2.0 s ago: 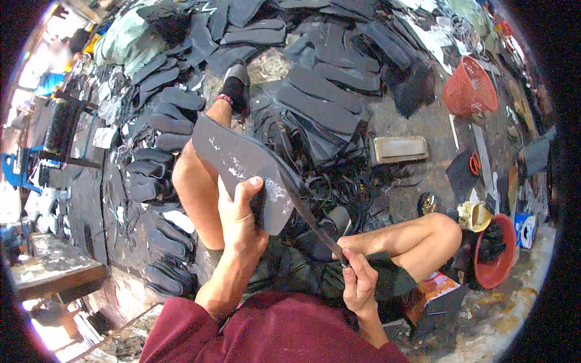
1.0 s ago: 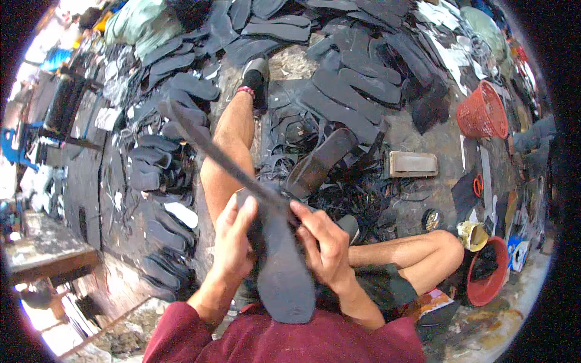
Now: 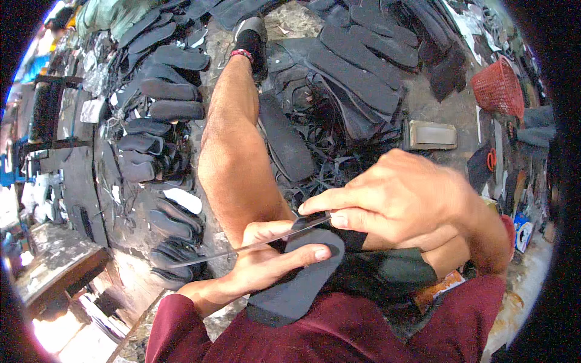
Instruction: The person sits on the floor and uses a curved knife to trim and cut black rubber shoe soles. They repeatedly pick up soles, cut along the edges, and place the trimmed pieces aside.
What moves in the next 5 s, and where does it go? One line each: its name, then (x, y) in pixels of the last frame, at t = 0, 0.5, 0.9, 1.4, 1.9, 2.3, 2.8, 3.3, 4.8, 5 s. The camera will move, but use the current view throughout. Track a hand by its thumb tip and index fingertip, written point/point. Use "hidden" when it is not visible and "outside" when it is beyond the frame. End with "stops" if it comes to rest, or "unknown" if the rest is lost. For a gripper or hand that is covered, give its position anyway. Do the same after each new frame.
curved knife with wooden handle: (272, 240) (374, 143) (345, 217) (287, 179) (501, 122) (526, 117) (441, 101) hidden (261, 107) (259, 122)
black rubber sole with white streaks: (295, 281) (290, 143) (280, 167) (286, 175) (395, 159) (423, 141) (137, 151) (135, 162) stops
black rubber sole with white patch: (287, 141) (287, 141) (287, 141) (287, 141) (287, 141) (287, 141) (287, 141) hidden (291, 193) (302, 215)
left hand: (323, 254)/(325, 236) (321, 196)/(279, 144) (294, 193)/(282, 163) (295, 218)/(282, 181) (344, 239)/(334, 196) (363, 237)/(360, 203) (152, 174)/(148, 170) (202, 177)/(194, 169) (287, 211)/(280, 181) (272, 222)/(272, 190)
right hand: (346, 219)/(319, 202) (392, 223)/(393, 182) (379, 258)/(379, 242) (352, 224)/(351, 199) (427, 155)/(433, 133) (467, 129)/(470, 117) (410, 140)/(403, 132) (306, 168)/(323, 157) (316, 184)/(313, 157) (321, 214)/(318, 186)

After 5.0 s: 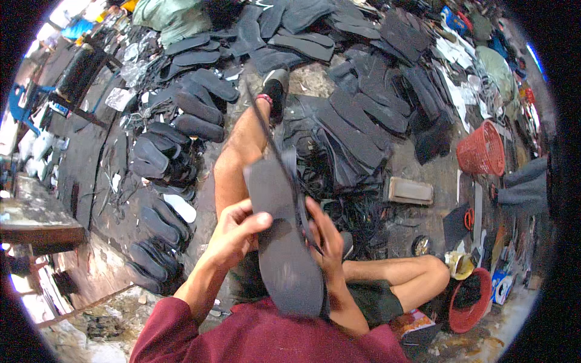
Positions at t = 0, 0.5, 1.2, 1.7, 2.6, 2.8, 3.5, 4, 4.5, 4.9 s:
curved knife with wooden handle: (274, 145) (293, 245) (246, 207) (355, 220) (312, 244) (320, 231) (313, 235) (287, 161) (279, 154) (305, 251)
black rubber sole with white patch: (285, 238) (258, 266) (263, 280) (291, 159) (263, 192) (263, 192) (263, 194) (266, 198) (261, 214) (267, 267)
left hand: (269, 213)/(271, 196) (255, 212)/(266, 206) (282, 236)/(288, 223) (320, 165)/(318, 157) (274, 212)/(288, 217) (274, 210)/(289, 215) (277, 207)/(282, 206) (285, 216)/(285, 209) (263, 216)/(262, 201) (265, 241)/(274, 221)
right hand: (304, 224)/(306, 199) (317, 269)/(318, 253) (319, 208)/(296, 196) (355, 254)/(370, 229) (341, 283)/(341, 268) (347, 280)/(346, 263) (338, 268)/(337, 251) (319, 216)/(317, 200) (317, 221)/(311, 201) (342, 280)/(341, 264)

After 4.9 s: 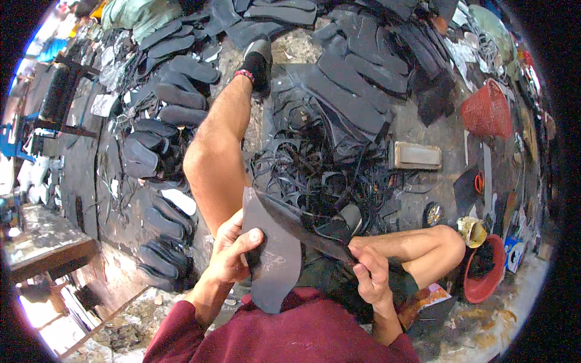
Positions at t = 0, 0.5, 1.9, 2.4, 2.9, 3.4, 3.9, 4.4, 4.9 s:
curved knife with wooden handle: (309, 236) (309, 256) (286, 187) (374, 151) (432, 113) (529, 197) (425, 162) (427, 195) (423, 160)
black rubber sole with white patch: (272, 254) (292, 291) (252, 189) (306, 229) (244, 139) (141, 148) hidden hidden hidden
black rubber sole with white dot: (344, 101) (344, 101) (344, 101) (344, 101) (344, 101) (344, 101) (344, 101) (329, 104) (309, 100)
plain black rubber sole: (354, 81) (354, 81) (354, 81) (354, 81) (354, 81) (354, 81) (354, 81) (345, 83) (332, 85)
left hand: (259, 237)/(269, 209) (297, 280)/(302, 260) (283, 213)/(276, 193) (313, 227)/(312, 215) (216, 190)/(207, 168) (152, 144)/(135, 154) (233, 74)/(236, 48) (327, 98)/(304, 101) (296, 88)/(277, 79)
right hand: (351, 264)/(349, 247) (368, 267)/(364, 241) (333, 228)/(329, 204) (344, 211)/(355, 181) (397, 172)/(396, 161) (515, 207)/(513, 200) (423, 190)/(425, 187) (416, 212)/(418, 213) (409, 186)/(422, 174)

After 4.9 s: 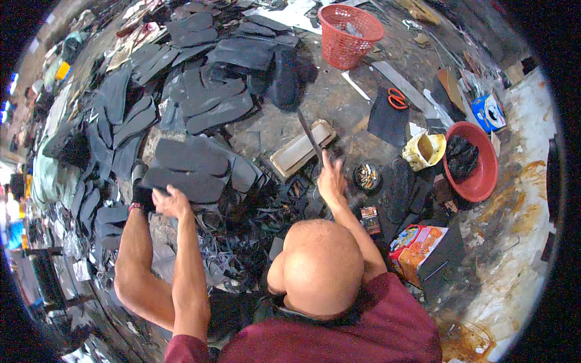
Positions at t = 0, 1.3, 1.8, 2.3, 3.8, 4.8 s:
curved knife with wooden handle: (313, 141) (257, 283) (170, 273) (121, 223) (157, 307) (220, 195)
black rubber sole with white dot: (183, 185) (169, 280) (172, 286) (180, 280) (213, 333) (101, 241)
plain black rubber sole: (192, 158) (183, 225) (202, 244) (204, 220) (248, 179) (248, 179)
left hand: (168, 186)/(153, 189) (163, 289)/(155, 276) (172, 304)/(158, 285) (183, 306)/(167, 279) (185, 314)/(188, 303) (118, 313)/(116, 294)
right hand: (320, 174)/(323, 153) (276, 292)/(267, 283) (241, 291)/(229, 272) (173, 257)/(167, 241) (181, 285)/(170, 281) (250, 238)/(240, 227)

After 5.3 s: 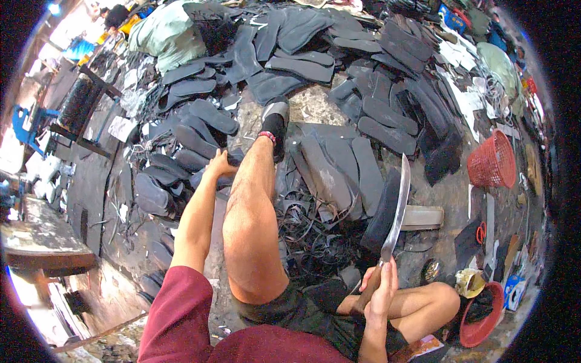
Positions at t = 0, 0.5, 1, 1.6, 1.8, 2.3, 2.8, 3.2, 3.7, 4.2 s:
curved knife with wooden handle: (398, 222) (400, 221) (364, 274) (348, 271) (342, 277) (309, 254) (298, 181) (294, 290) (276, 299) (287, 300)
black rubber sole with white dot: (231, 162) (234, 165) (207, 163) (281, 198) (273, 206) (265, 228) (272, 237) (264, 306) (272, 329) (292, 337)
left hand: (244, 168)/(231, 148) (225, 190)/(211, 165) (210, 197)/(209, 174) (306, 223)/(309, 210) (293, 235)/(300, 225) (301, 278)/(296, 254) (296, 306)/(292, 269) (248, 277)/(261, 269) (276, 306)/(273, 285) (319, 325)/(321, 309)
right hand: (392, 264)/(387, 252) (391, 262)/(388, 249) (362, 299)/(365, 277) (358, 319)/(362, 304) (365, 321)/(368, 306) (344, 301)/(343, 284) (318, 227)/(313, 208) (327, 315)/(324, 299) (339, 319)/(335, 302) (359, 318)/(348, 295)

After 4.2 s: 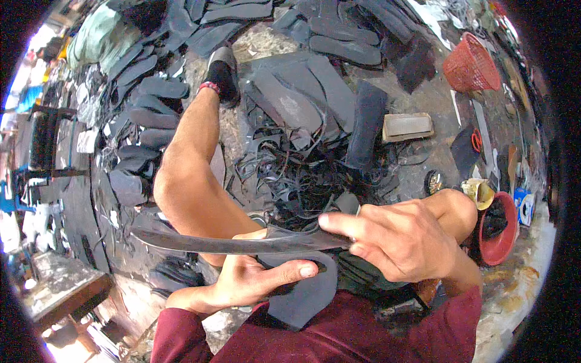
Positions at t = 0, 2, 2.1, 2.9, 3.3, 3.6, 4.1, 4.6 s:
curved knife with wooden handle: (259, 246) (439, 70) (441, 69) (376, 122) (400, 78) (409, 139) (314, 246) (249, 187)
black rubber sole with white dot: (301, 289) (326, 155) (323, 152) (121, 192) stops
plain black rubber sole: (367, 124) hidden hidden (374, 106) (380, 110) (297, 208) (236, 267) (234, 253)
left hand: (309, 268)/(308, 247) (313, 240)/(248, 189) (311, 240)/(246, 187) (300, 191)/(283, 106) (313, 205)/(294, 164) (273, 163)/(269, 145) (208, 216)/(232, 213) (224, 225)/(234, 214)
right hand: (359, 248)/(332, 219) (385, 121)/(380, 110) (390, 120)/(382, 110) (357, 123)/(372, 116) (377, 129)/(389, 121) (347, 225)/(364, 219) (351, 269)/(346, 252) (315, 214)/(301, 194)

